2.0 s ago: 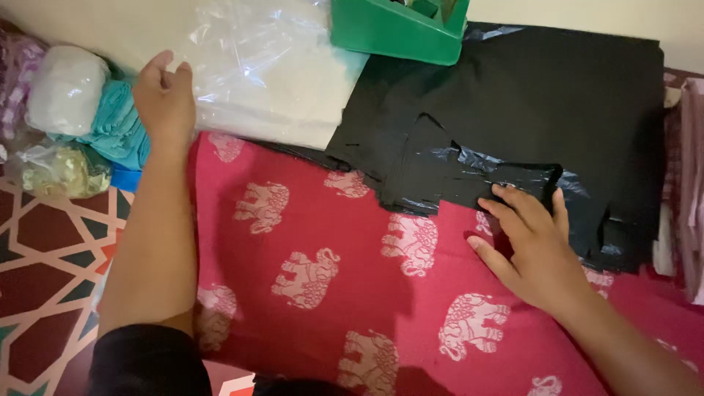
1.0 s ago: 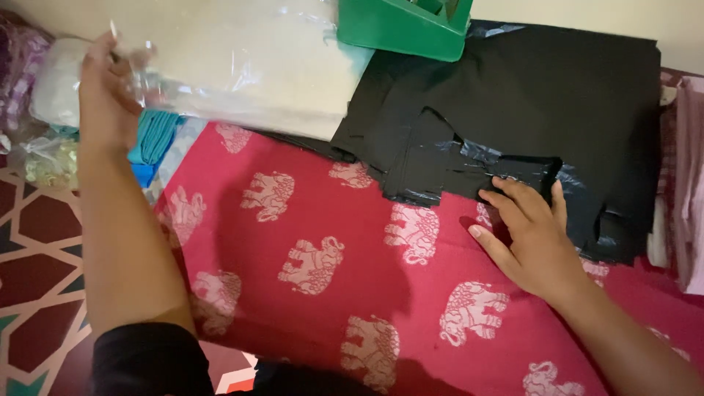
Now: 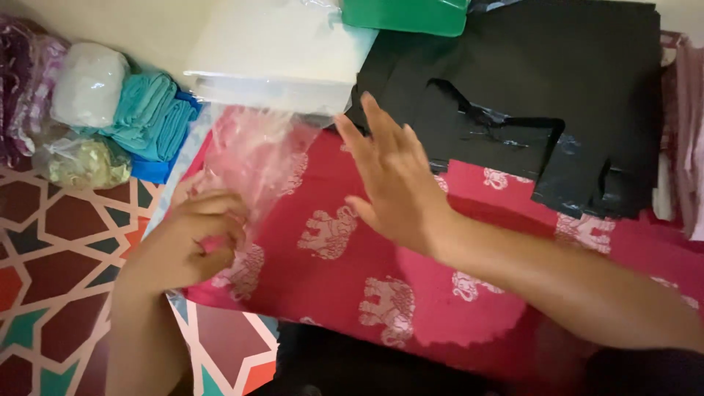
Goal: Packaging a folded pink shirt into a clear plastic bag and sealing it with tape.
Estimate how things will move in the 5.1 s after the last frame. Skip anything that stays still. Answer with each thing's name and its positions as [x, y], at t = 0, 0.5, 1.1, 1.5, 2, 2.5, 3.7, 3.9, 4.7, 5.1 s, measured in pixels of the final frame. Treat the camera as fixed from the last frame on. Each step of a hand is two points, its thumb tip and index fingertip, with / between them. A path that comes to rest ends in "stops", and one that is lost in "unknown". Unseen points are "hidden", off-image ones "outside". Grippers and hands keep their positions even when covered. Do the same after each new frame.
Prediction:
clear plastic bag: [255, 165] [267, 175] [318, 234] [442, 274] [459, 279] [454, 246] [445, 217] [453, 213] [447, 202] [444, 207]
left hand: [227, 260]/[233, 259] [200, 237]/[203, 249] [319, 141]/[336, 120] [320, 169]/[328, 153] [353, 124]/[331, 136] [314, 100]/[316, 95] [293, 109]/[298, 110] [286, 105]/[293, 105] unknown
right hand: [348, 197]/[343, 115] [330, 206]/[318, 201] [396, 318]/[380, 302] [566, 280]/[535, 208] [666, 236]/[640, 233] [666, 225]/[661, 219] [647, 221]/[681, 179] [663, 208]/outside [656, 348]/[667, 306] [616, 355]/[608, 336]

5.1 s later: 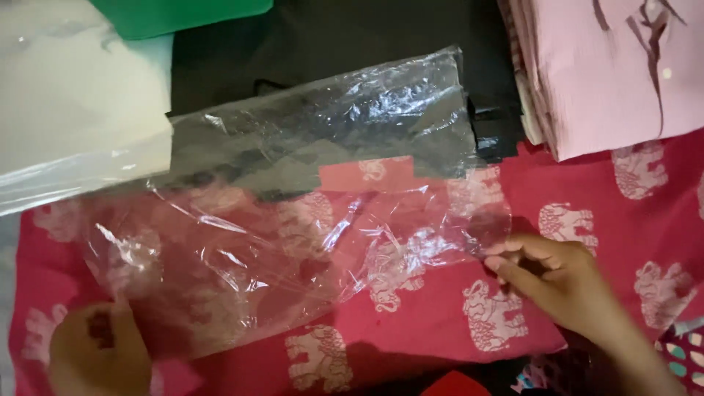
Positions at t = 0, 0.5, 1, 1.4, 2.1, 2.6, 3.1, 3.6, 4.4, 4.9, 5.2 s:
clear plastic bag: [303, 204] [313, 206] [313, 206] [313, 206] [313, 206] [313, 206] [313, 206] [313, 206] [298, 280] [268, 242] [294, 236]
folded pink shirt: [621, 72] [621, 72] [621, 72] [621, 72] [649, 24] [584, 164] [552, 188] [583, 158] [526, 163] [538, 136] [494, 134]
left hand: [120, 302]/[115, 318] [119, 303]/[70, 299] [195, 226]/[146, 176] [211, 221]/[159, 175] [209, 233]/[158, 187] [381, 289]/[356, 232] [463, 265]/[490, 245] [506, 209]/[503, 202] [320, 229]/[329, 219] [304, 177]/[307, 117] [326, 170]/[345, 119]
right hand: [497, 271]/[488, 255] [519, 294]/[517, 244] [600, 156]/[628, 56] [655, 138]/[675, 57] [672, 115]/[656, 69] [514, 263]/[507, 237] [566, 116]/[584, 66] [593, 164]/[602, 114] [573, 187]/[594, 158] [607, 142]/[598, 127] [473, 155]/[465, 124]

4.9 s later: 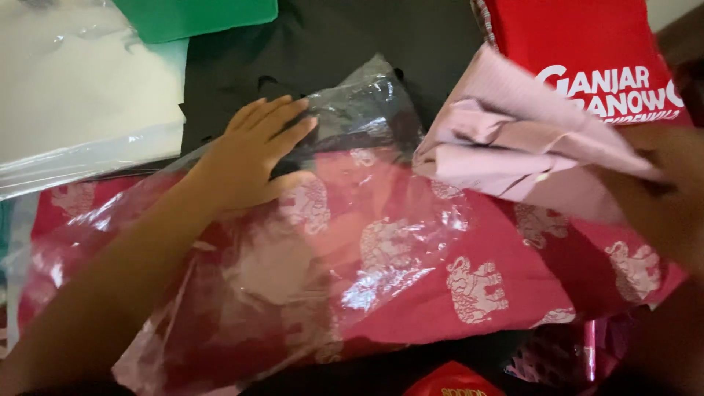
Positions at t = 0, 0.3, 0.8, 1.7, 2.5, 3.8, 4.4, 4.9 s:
clear plastic bag: [269, 236] [292, 233] [284, 241] [262, 163] [199, 171] [173, 165] [128, 134] [128, 126]
folded pink shirt: [517, 143] [481, 136] [411, 181] [409, 137] [434, 119] [404, 151] [316, 128] [282, 133]
left hand: [306, 176]/[311, 121] [326, 172]/[345, 125] [253, 154]/[245, 148] [174, 136]/[149, 152] [352, 205]/[315, 209] [269, 191]/[269, 190] [316, 180]/[311, 173] [310, 178]/[288, 159]
right hand: [582, 153]/[574, 140] [461, 160]/[454, 131] [487, 196]/[475, 160] [489, 156]/[493, 131] [504, 131]/[511, 108] [478, 169]/[481, 141] [389, 143]/[375, 106] [329, 139]/[330, 41]

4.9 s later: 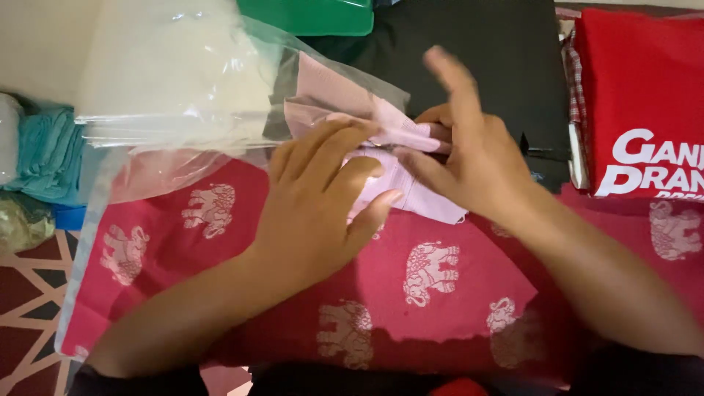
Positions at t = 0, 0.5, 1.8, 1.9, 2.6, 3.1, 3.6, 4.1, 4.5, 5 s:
clear plastic bag: [259, 116] [260, 111] [354, 66] [356, 68] [365, 83] [360, 82] [350, 64] [357, 66] [361, 54] [364, 33]
folded pink shirt: [374, 143] [383, 159] [390, 186] [388, 188] [382, 172] [386, 182] [401, 161] [398, 146] [407, 150] [416, 149]
left hand: [393, 191]/[377, 169] [372, 256]/[368, 172] [276, 177]/[275, 154] [285, 185]/[256, 129] [293, 182]/[284, 174] [294, 191]/[295, 176] [351, 243]/[343, 188] [386, 189]/[393, 172] [421, 154]/[421, 113] [369, 86]/[368, 67]
right hand: [410, 156]/[439, 66] [412, 103]/[391, 72] [470, 171]/[483, 134] [470, 172]/[479, 138] [478, 167]/[479, 151] [473, 215]/[484, 173] [454, 178]/[479, 129] [426, 212]/[433, 161] [435, 208]/[434, 173] [452, 195]/[448, 166]

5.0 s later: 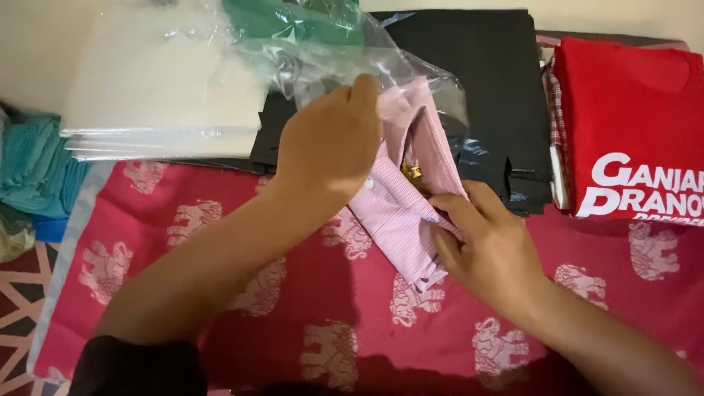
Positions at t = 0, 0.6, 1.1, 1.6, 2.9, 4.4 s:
clear plastic bag: [357, 72] [322, 120] [329, 159] [334, 117] [422, 85] [383, 142]
folded pink shirt: [407, 181] [387, 138] [398, 166] [362, 120] [440, 115] [400, 164]
left hand: [361, 121]/[361, 104] [425, 257]/[413, 212] [405, 132]/[396, 129] [533, 191]/[516, 145] [338, 158]/[332, 144] [395, 273]/[385, 200]
right hand: [441, 228]/[437, 200] [452, 191]/[448, 168] [451, 199]/[445, 180] [461, 208]/[469, 208] [484, 171]/[493, 149] [514, 200]/[527, 194]

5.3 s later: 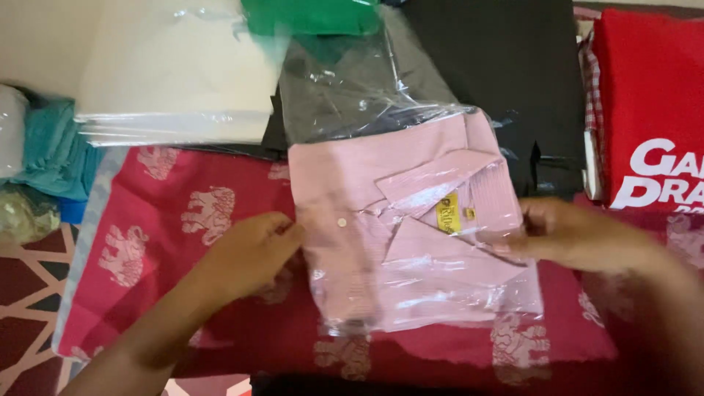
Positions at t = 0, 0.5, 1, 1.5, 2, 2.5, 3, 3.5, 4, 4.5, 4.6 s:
clear plastic bag: [396, 176] [388, 141] [391, 154] [391, 195] [394, 191] [386, 188] [393, 188] [396, 176] [395, 171] [394, 185] [388, 186]
folded pink shirt: [412, 223] [387, 184] [387, 202] [382, 249] [386, 253] [384, 240] [384, 240] [384, 240] [383, 234] [388, 244] [383, 244]
left hand: [302, 234]/[297, 247] [304, 229]/[288, 213] [312, 249]/[283, 210] [342, 223]/[329, 172] [383, 246]/[375, 182] [343, 152]/[320, 101] [331, 3]/[327, 21] outside/[325, 12] [368, 211]/[362, 137] [375, 239]/[356, 163] [366, 240]/[347, 162]
right hand: [500, 248]/[493, 231] [477, 264]/[481, 223] [494, 213]/[489, 191] [507, 104]/[502, 99] [509, 49]/[507, 57] [513, 22]/[522, 22] [504, 19]/[504, 24] outside [432, 218]/[445, 150] [422, 247]/[429, 169] [411, 246]/[419, 169]

